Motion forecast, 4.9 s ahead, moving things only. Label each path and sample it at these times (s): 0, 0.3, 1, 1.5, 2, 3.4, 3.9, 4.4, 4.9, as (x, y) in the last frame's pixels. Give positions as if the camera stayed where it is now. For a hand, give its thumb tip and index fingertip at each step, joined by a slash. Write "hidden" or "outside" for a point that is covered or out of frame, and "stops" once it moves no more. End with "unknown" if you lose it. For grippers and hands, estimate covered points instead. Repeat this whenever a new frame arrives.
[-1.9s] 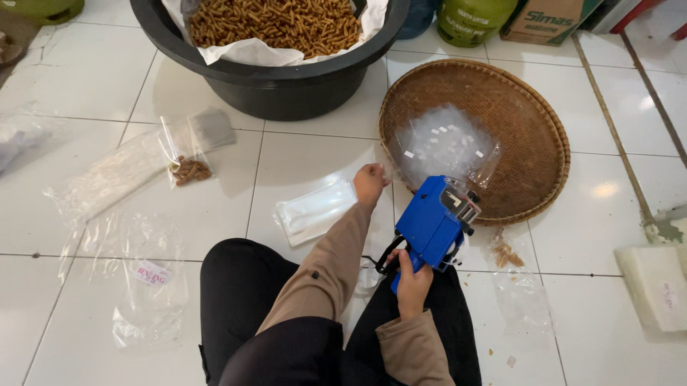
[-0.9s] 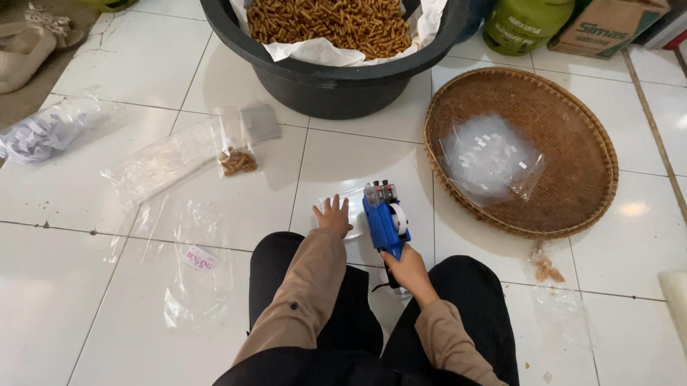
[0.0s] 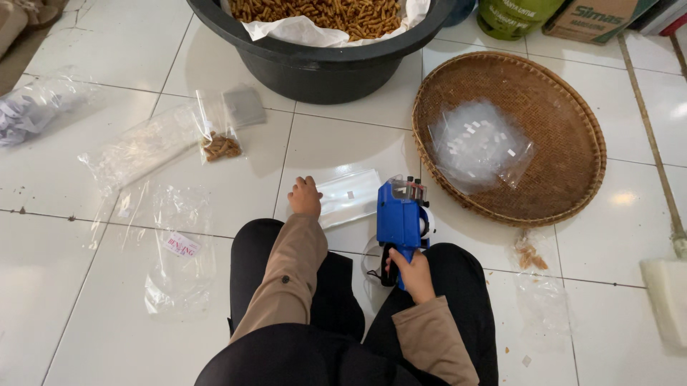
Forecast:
blue price label gun: (400, 220) (401, 219) (460, 217) (449, 214) (387, 215) (422, 215) (446, 217) (393, 216) (367, 207)
small clear plastic bag: (346, 196) (346, 196) (458, 109) (471, 139) hidden hidden hidden hidden hidden
small clear plastic bag: hidden hidden (343, 196) (343, 196) (343, 196) (350, 156) (455, 142) hidden hidden
left hand: (321, 192)/(311, 181) (313, 185)/(308, 185) (416, 133)/(416, 128) (421, 154)/(409, 145) (331, 203)/(326, 174) (331, 163)/(334, 163) (421, 154)/(406, 143) (330, 205)/(323, 177) (328, 204)/(335, 183)
right hand: (392, 251)/(392, 252) (392, 249)/(390, 250) (427, 239)/(423, 238) (420, 241)/(417, 239) (381, 250)/(387, 258) (404, 244)/(402, 243) (421, 243)/(418, 241) (384, 250)/(387, 258) (371, 237)/(384, 232)

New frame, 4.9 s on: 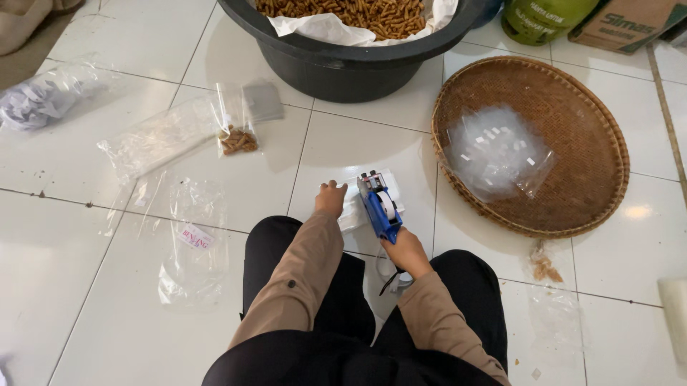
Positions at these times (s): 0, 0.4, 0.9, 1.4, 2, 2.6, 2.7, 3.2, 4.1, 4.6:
blue price label gun: (380, 209) (390, 246) (445, 223) (481, 231) (397, 224) (379, 212) (376, 213) (407, 229) (487, 228) (416, 217)
small clear plastic bag: (354, 200) (364, 195) (401, 154) (495, 154) hidden hidden hidden hidden hidden hidden
small clear plastic bag: hidden hidden (363, 198) (363, 198) (363, 198) (363, 198) (363, 198) (361, 191) (481, 140) hidden
left hand: (340, 204)/(348, 183) (337, 194)/(332, 182) (353, 162)/(355, 160) (459, 164)/(453, 159) (349, 199)/(348, 177) (352, 215)/(348, 183) (353, 215)/(348, 183) (335, 187)/(332, 178) (447, 145)/(441, 144) (341, 206)/(338, 175)
right hand: (383, 240)/(395, 235) (389, 275)/(389, 279) (426, 249)/(418, 247) (448, 254)/(445, 248) (393, 261)/(395, 263) (379, 244)/(389, 240) (378, 244)/(390, 239) (401, 262)/(400, 262) (445, 246)/(442, 244) (402, 248)/(407, 255)

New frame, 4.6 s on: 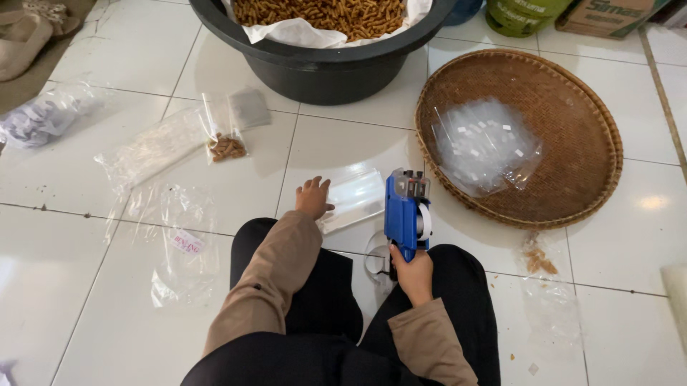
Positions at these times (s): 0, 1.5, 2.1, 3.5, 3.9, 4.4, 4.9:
blue price label gun: (405, 216) (433, 223) (459, 225) (408, 216) (388, 223) (375, 227) (446, 227)
small clear plastic bag: (351, 199) (351, 193) (429, 151) hidden hidden hidden hidden
small clear plastic bag: hidden hidden (339, 195) (355, 195) (351, 199) (352, 203) (372, 168)
left hand: (334, 208)/(329, 178) (317, 182)/(320, 180) (394, 147)/(394, 152) (331, 183)/(332, 182) (340, 202)/(326, 193) (334, 200)/(325, 194) (336, 177)/(337, 176)
right hand: (392, 247)/(399, 254) (417, 252)/(411, 249) (431, 250)/(426, 247) (398, 254)/(399, 254) (384, 257)/(394, 260) (378, 262)/(392, 255) (423, 256)/(419, 251)

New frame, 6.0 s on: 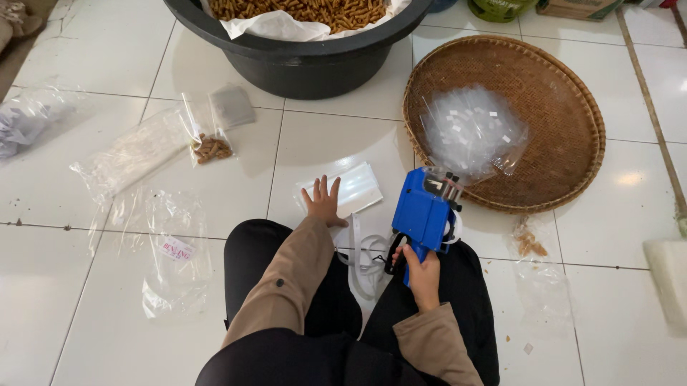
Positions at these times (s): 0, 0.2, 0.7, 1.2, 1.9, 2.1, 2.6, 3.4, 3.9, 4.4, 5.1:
blue price label gun: (425, 212) (408, 214) (371, 215) (370, 228) (443, 206) (461, 209) (429, 204) (361, 204) (388, 224) (444, 205) (457, 207)
white label backing strip: (366, 257) (366, 257) (366, 257) (366, 257) (366, 257) (366, 257) (368, 272) stops
small clear plastic bag: (348, 191) (348, 191) (348, 191) (348, 191) (361, 146) (416, 133) hidden hidden hidden hidden hidden
small clear plastic bag: hidden hidden hidden hidden (339, 192) (339, 192) (339, 192) (339, 192) (337, 192) (331, 145) hidden
left hand: (348, 229)/(336, 176) (350, 220)/(339, 171) (333, 203)/(332, 175) (332, 202)/(324, 173) (334, 155)/(337, 150) (389, 139)/(391, 139) (378, 257)/(376, 248) (337, 208)/(332, 181) (317, 189)/(310, 183) (313, 159)/(314, 158) (359, 220)/(353, 168)
right hand: (406, 246)/(405, 243) (397, 252)/(398, 250) (373, 251)/(382, 250) (372, 265)/(378, 263) (414, 233)/(414, 231) (425, 234)/(426, 230) (404, 236)/(405, 234) (368, 238)/(379, 231) (386, 257)/(386, 259) (415, 230)/(415, 227) (424, 231)/(425, 228)

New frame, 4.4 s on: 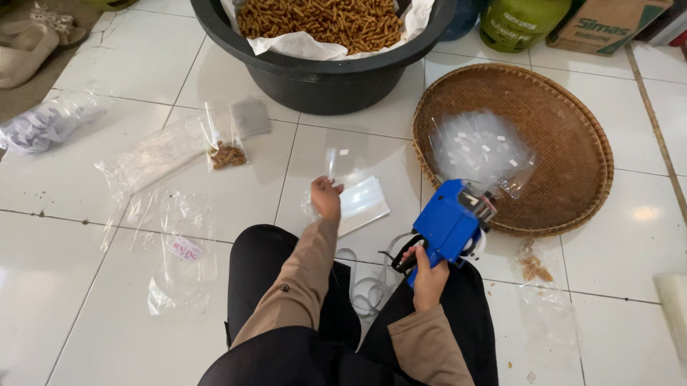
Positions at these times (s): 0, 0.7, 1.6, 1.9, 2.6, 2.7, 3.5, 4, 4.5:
blue price label gun: (450, 224) (463, 227) (367, 218) (367, 229) (425, 219) (437, 218) (410, 222) (376, 221) (375, 245)
small clear plastic bag: (356, 204) (356, 204) (356, 204) (356, 204) (341, 156) (355, 153) hidden hidden hidden
left hand: (324, 173)/(325, 171) (365, 235)/(362, 184) (339, 221)/(338, 188) (339, 219)/(336, 187) (315, 166)/(318, 164) (329, 164)/(332, 160) (339, 205)/(337, 181) (341, 224)/(338, 193) (340, 219)/(330, 190)
right hand: (420, 247)/(420, 245) (429, 249)/(430, 246) (365, 250)/(376, 249) (367, 262)/(379, 258) (405, 253)/(403, 251) (411, 251)/(409, 249) (394, 258)/(396, 262) (377, 256)/(386, 253) (377, 281)/(385, 278)

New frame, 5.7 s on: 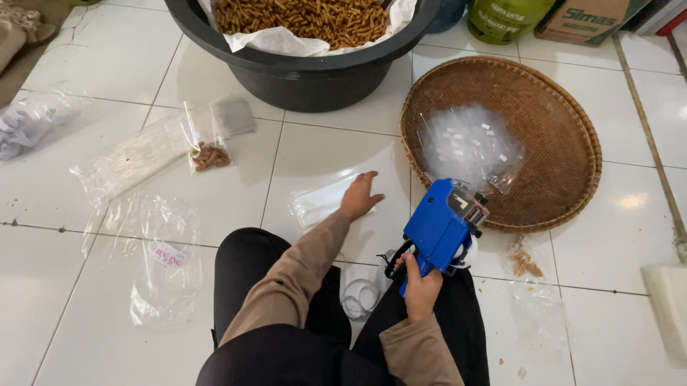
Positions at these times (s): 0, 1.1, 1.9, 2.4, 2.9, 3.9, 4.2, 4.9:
blue price label gun: (441, 225) (368, 245) (390, 227) (417, 222) (444, 220) (446, 223) (418, 218) (371, 215)
small clear plastic bag: (324, 199) (324, 199) (331, 196) (335, 183) (385, 158) (454, 140) hidden hidden
left hand: (386, 196)/(378, 169) (331, 226)/(319, 187) (303, 185)/(302, 185) (308, 187)/(312, 182) (380, 143)/(375, 150) (418, 178)/(403, 153) (345, 222)/(343, 183) (340, 222)/(330, 186)
right hand: (410, 255)/(408, 253) (370, 282)/(376, 282) (381, 262)/(381, 260) (399, 251)/(398, 248) (413, 249)/(409, 246) (412, 253)/(413, 250) (397, 254)/(399, 253) (370, 250)/(379, 249)

